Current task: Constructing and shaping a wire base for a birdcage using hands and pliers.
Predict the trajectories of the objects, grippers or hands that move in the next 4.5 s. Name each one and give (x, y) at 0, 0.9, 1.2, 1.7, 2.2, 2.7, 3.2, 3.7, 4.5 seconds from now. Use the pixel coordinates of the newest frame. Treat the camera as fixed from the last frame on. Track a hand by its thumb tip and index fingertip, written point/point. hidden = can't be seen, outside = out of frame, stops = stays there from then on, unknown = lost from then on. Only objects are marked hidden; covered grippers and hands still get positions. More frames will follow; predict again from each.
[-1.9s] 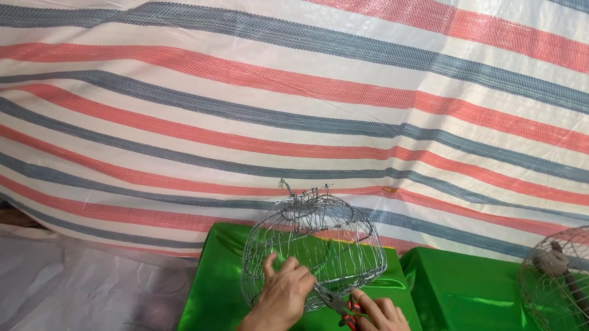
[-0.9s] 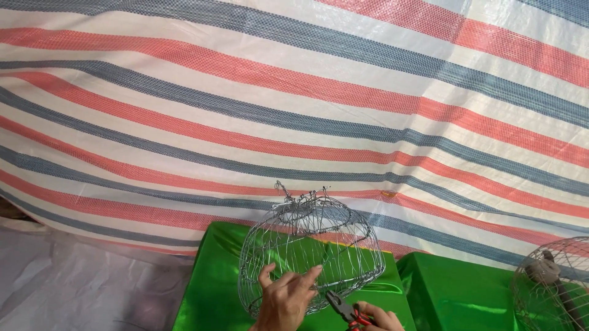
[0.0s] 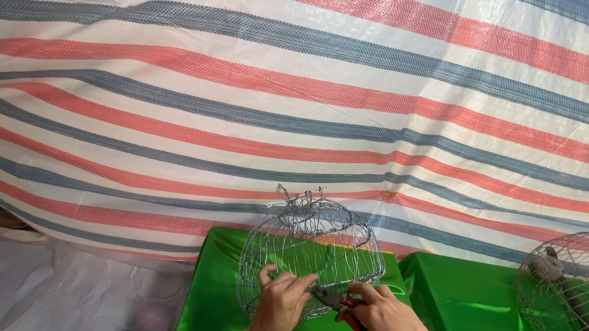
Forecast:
left hand: (311, 295)/(312, 276) (313, 291)/(310, 277) (312, 293)/(310, 278) (314, 293)/(309, 283) (316, 294)/(309, 288) (320, 294)/(314, 270) (317, 304)/(314, 259) (315, 302)/(308, 278) (321, 288)/(318, 292)
right hand: outside/(346, 320) (356, 322)/(351, 313) (354, 321)/(349, 308) (349, 317)/(347, 312) (358, 319)/(350, 304) (344, 321)/(354, 326) (348, 316)/(354, 317) (344, 326)/(355, 324) (347, 330)/(355, 322)

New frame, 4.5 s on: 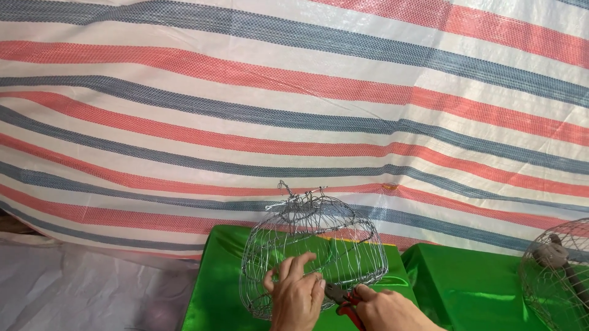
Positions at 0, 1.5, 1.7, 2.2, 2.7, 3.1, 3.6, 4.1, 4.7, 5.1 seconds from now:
left hand: (321, 281)/(319, 285) (317, 286)/(314, 280) (316, 284)/(314, 279) (315, 283)/(313, 277) (322, 283)/(316, 271) (316, 288)/(316, 262) (321, 297)/(320, 268) (328, 300)/(326, 280) (315, 289)/(328, 246) (324, 309)/(325, 283)
right hand: (348, 322)/(357, 313) (338, 321)/(351, 305) (338, 323)/(348, 307) (310, 290)/(323, 266) (316, 281)/(320, 274) (314, 285)/(323, 274) (320, 291)/(325, 295) (320, 300)/(328, 295) (325, 300)/(342, 296) (323, 311)/(325, 303)

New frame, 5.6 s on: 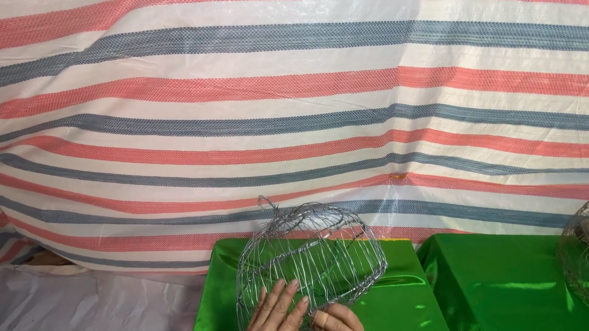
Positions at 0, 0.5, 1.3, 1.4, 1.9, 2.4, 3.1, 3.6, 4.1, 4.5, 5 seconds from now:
silver wire birdcage frame: (309, 263) (306, 266) (305, 266) (305, 269) (303, 275) (302, 278) (304, 280) (306, 285) (299, 281) (299, 275) (301, 272)
left hand: (307, 321)/(305, 298) outside/(304, 307) (308, 313)/(302, 281) (306, 307)/(306, 278) (300, 311)/(311, 279) (303, 309)/(304, 277) (304, 311)/(307, 279) (302, 314)/(309, 281) (303, 318)/(307, 281) (302, 312)/(303, 272) (302, 309)/(304, 295)
right hand: (309, 330)/(313, 313) (333, 310)/(338, 308) outside/(331, 324) (332, 328)/(337, 320) (323, 330)/(327, 307) outside/(322, 305) (326, 329)/(330, 314) (313, 311)/(317, 303) (317, 316)/(321, 312) (320, 319)/(321, 317) (320, 323)/(317, 322)

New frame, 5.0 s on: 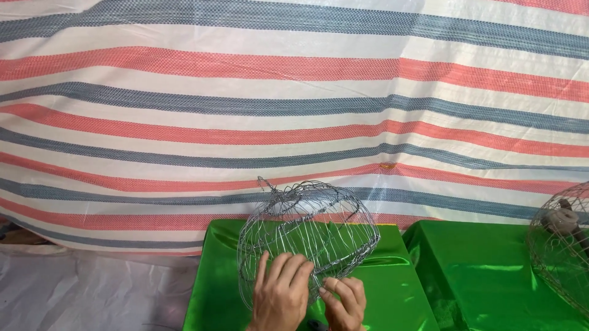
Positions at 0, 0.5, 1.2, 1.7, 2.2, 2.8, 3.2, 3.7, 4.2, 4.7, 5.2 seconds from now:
left hand: (307, 277)/(310, 263) (312, 317)/(308, 300) (297, 285)/(311, 265) (292, 290)/(293, 243) (292, 305)/(291, 297) (281, 309)/(290, 299) (290, 284)/(291, 276) (295, 292)/(292, 279) (262, 267)/(272, 261) (305, 289)/(303, 283) (312, 284)/(308, 278)
right hand: (324, 289)/(321, 288) (319, 292)/(320, 290) (320, 291)/(324, 293) (324, 295)/(328, 296) (322, 293)/(326, 295) (325, 290)/(329, 291) (321, 295)/(327, 296) (320, 298)/(324, 298) (313, 270)/(319, 270) (314, 277)/(319, 274) (324, 278)/(328, 268)

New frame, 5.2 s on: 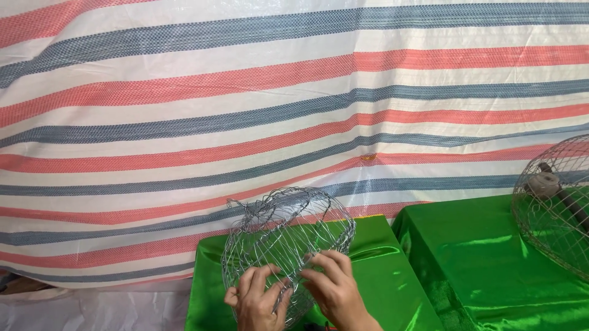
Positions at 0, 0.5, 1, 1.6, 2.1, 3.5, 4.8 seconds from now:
left hand: (291, 289)/(288, 284) (294, 301)/(289, 289) (295, 298)/(292, 293) (293, 297)/(292, 291) (300, 301)/(293, 294) (302, 316)/(293, 314) (302, 293)/(303, 289)
right hand: (299, 282)/(302, 272) (301, 294)/(305, 285) (297, 298)/(295, 289) (303, 303)/(302, 290) (303, 300)/(303, 285) (306, 300)/(308, 302) (311, 299)/(313, 299)

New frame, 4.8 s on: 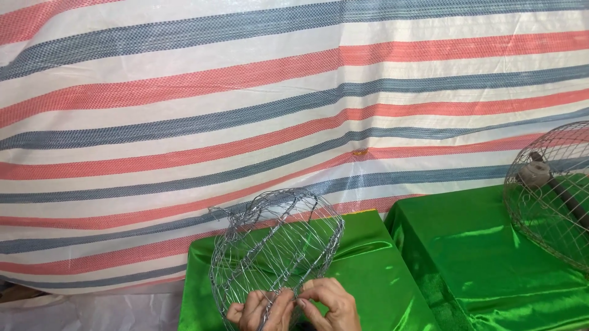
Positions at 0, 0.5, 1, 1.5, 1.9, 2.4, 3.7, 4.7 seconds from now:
left hand: (290, 294)/(290, 291) (291, 299)/(285, 284) (291, 299)/(280, 283) (281, 297)/(278, 292) (281, 298)/(271, 287) (283, 289)/(276, 290) (279, 294)/(271, 286) (279, 284)/(275, 279)
right hand: (298, 301)/(300, 300) (295, 302)/(298, 285) (291, 296)/(295, 292) (283, 297)/(283, 283) (279, 287)/(285, 284) (271, 288)/(278, 286) (271, 289)/(278, 286) (283, 296)/(291, 298)

